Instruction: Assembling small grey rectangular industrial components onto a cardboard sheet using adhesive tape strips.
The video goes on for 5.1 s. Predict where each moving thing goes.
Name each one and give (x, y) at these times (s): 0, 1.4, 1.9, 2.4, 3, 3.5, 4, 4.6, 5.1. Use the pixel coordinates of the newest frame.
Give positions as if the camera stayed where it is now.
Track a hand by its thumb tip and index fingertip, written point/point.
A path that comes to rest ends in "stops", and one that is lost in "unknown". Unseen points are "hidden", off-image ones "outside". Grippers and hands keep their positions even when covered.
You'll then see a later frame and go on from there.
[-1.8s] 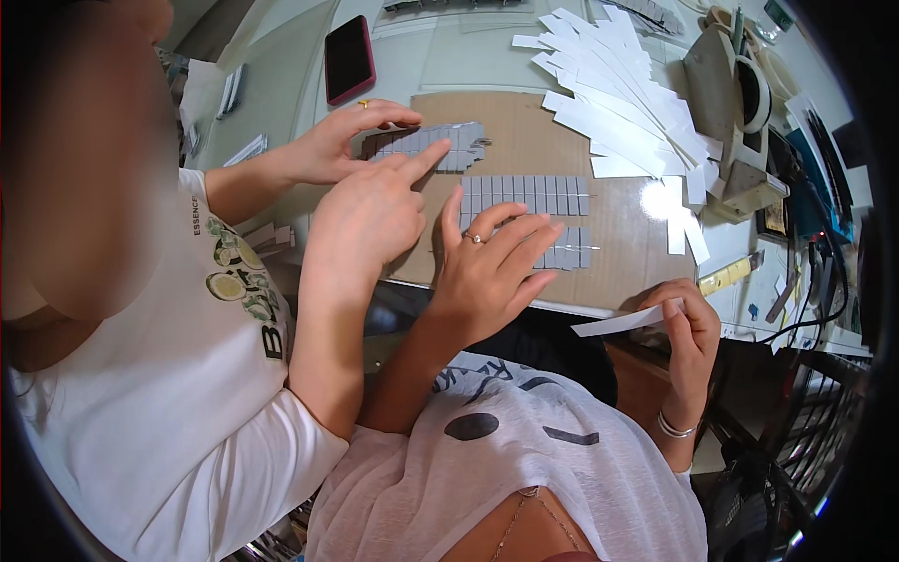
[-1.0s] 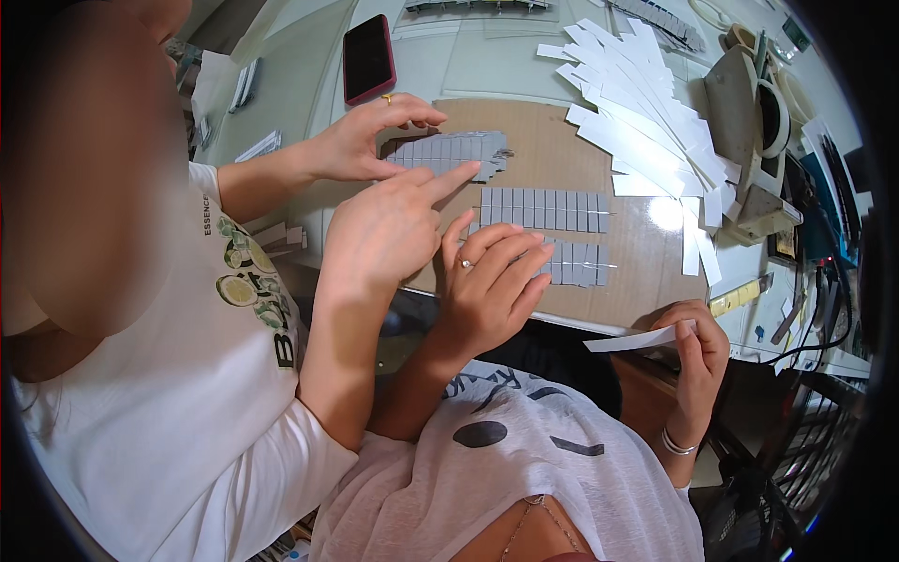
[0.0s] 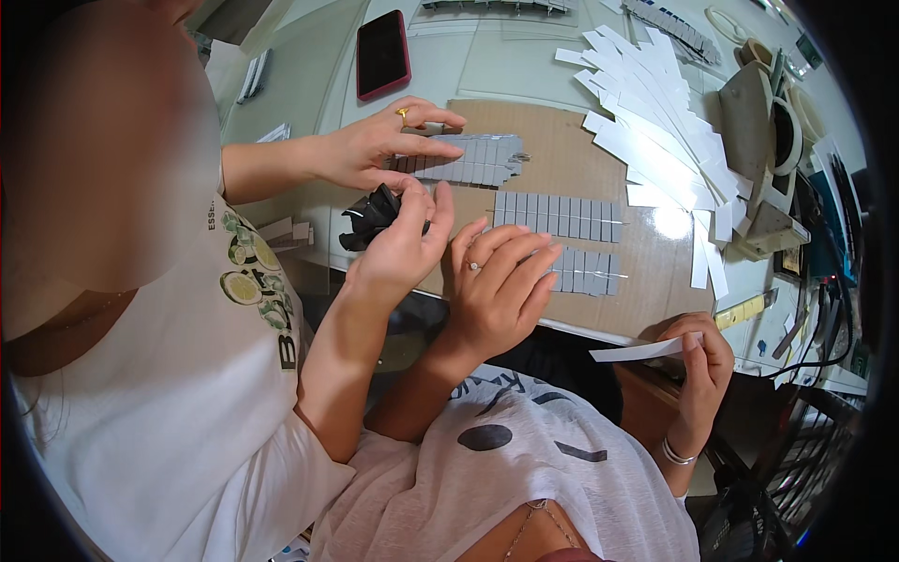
white paper strip: (645, 350) (643, 351) (643, 353) (642, 352) (642, 352) (644, 352) (641, 353) (610, 379) (593, 374)
left hand: (544, 277)/(552, 251) (541, 278)/(550, 260) (543, 277)/(554, 257) (543, 277)/(554, 257) (541, 274)/(551, 256) (542, 272)/(552, 257) (533, 290)/(541, 262) (498, 326)/(507, 317) (466, 309)/(464, 284)
right hand: (685, 336)/(670, 339) (683, 338)/(668, 340) (684, 338)/(669, 340) (682, 339)/(669, 341) (681, 339)/(667, 340) (682, 339)/(667, 342) (679, 338)/(664, 342) (633, 361)/(633, 359) (615, 354)/(614, 349)

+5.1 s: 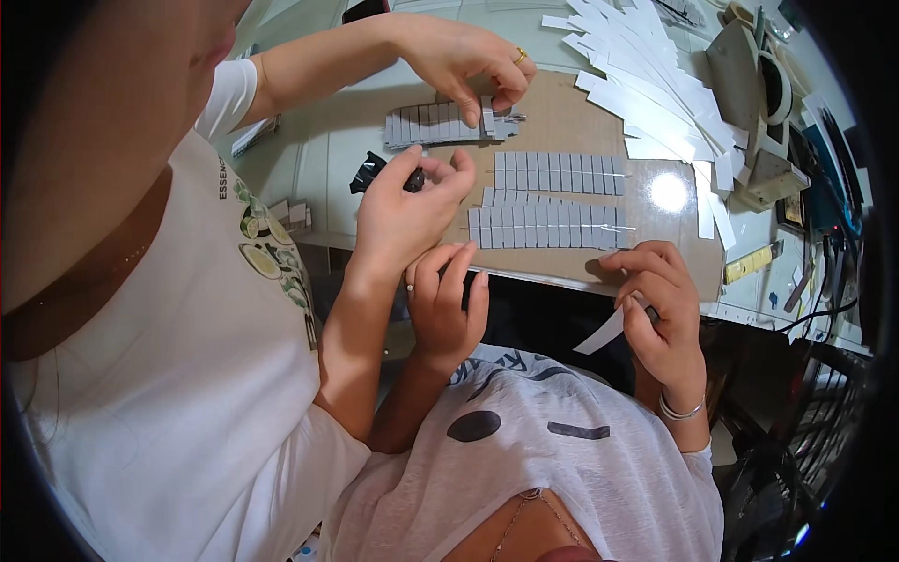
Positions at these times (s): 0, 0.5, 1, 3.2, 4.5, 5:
white paper strip: (610, 330) (605, 334) (606, 288) (633, 278) (659, 300) (657, 305)
left hand: (476, 277)/(473, 249) (492, 277)/(482, 243) (486, 278)/(476, 242) (581, 175)/(579, 139) (491, 233)/(495, 215) (583, 253)/(600, 209)
right hand: (630, 307)/(629, 303) (625, 312)/(624, 308) (617, 251)/(623, 244) (656, 240)/(659, 242) (688, 262)/(685, 266) (686, 264)/(681, 270)

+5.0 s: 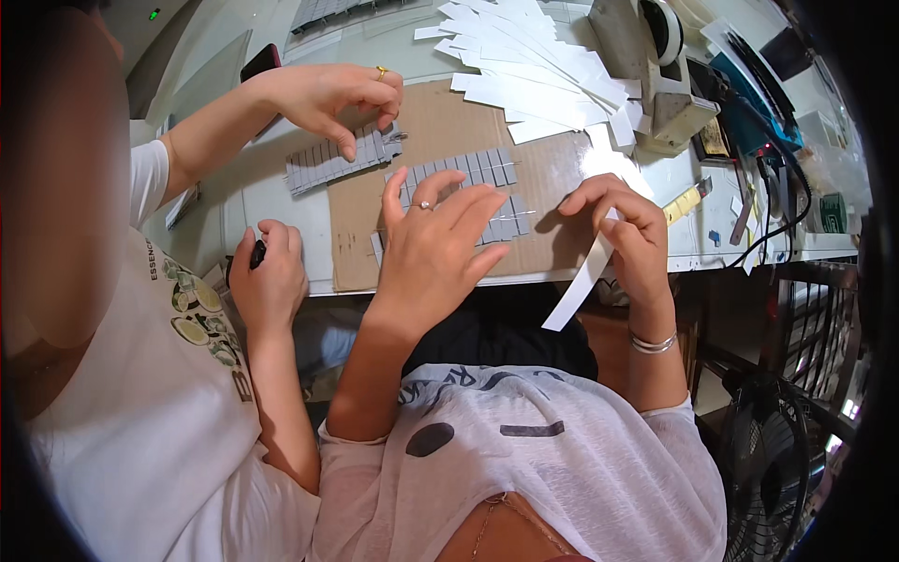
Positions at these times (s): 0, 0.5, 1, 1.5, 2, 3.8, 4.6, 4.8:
left hand: (495, 248)/(499, 200) (494, 240)/(502, 195) (479, 252)/(469, 212) (401, 251)/(385, 225) (380, 250)/(364, 222) (369, 243)/(355, 216) (371, 242)/(358, 215) (374, 237)/(359, 210)

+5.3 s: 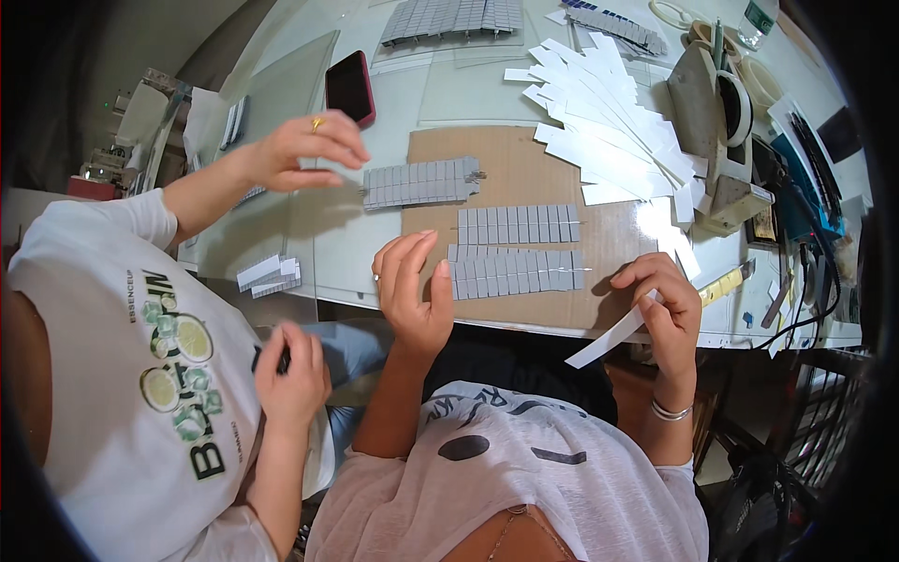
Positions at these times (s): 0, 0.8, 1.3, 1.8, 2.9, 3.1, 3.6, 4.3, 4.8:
white paper strip: (614, 336) (612, 324) (624, 330) (637, 337) (768, 195) (707, 315) (635, 354) (606, 331) (601, 323)
left hand: (439, 266)/(431, 238) (426, 242)/(431, 213) (422, 234)/(434, 214) (395, 239)/(399, 229) (417, 249)/(419, 243) (398, 237)/(404, 231) (396, 247)/(402, 235) (397, 269)/(405, 260) (397, 279)/(405, 268)

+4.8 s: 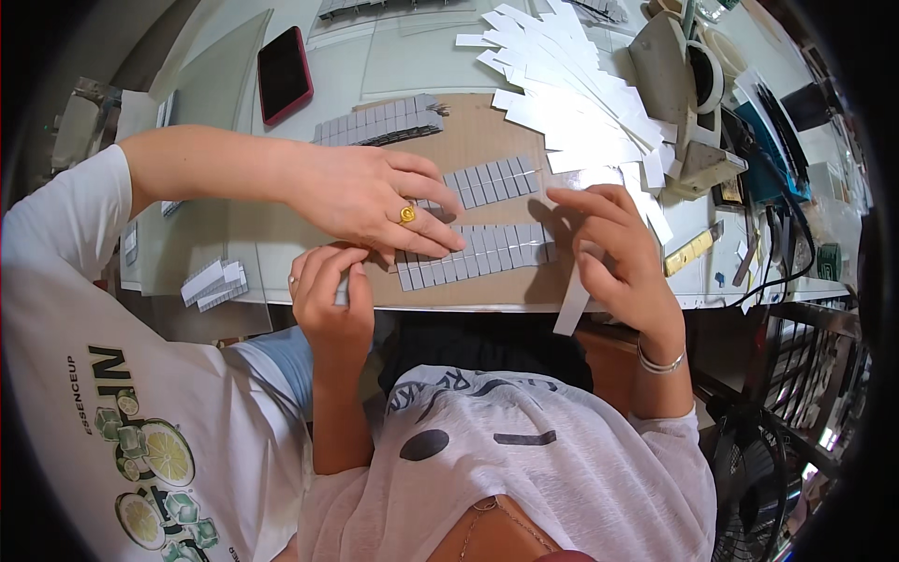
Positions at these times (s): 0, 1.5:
white paper strip: (576, 295) (590, 329)
left hand: (357, 269)/(363, 257) (397, 289)/(403, 279)
right hand: (587, 262)/(591, 257) (607, 311)/(612, 306)

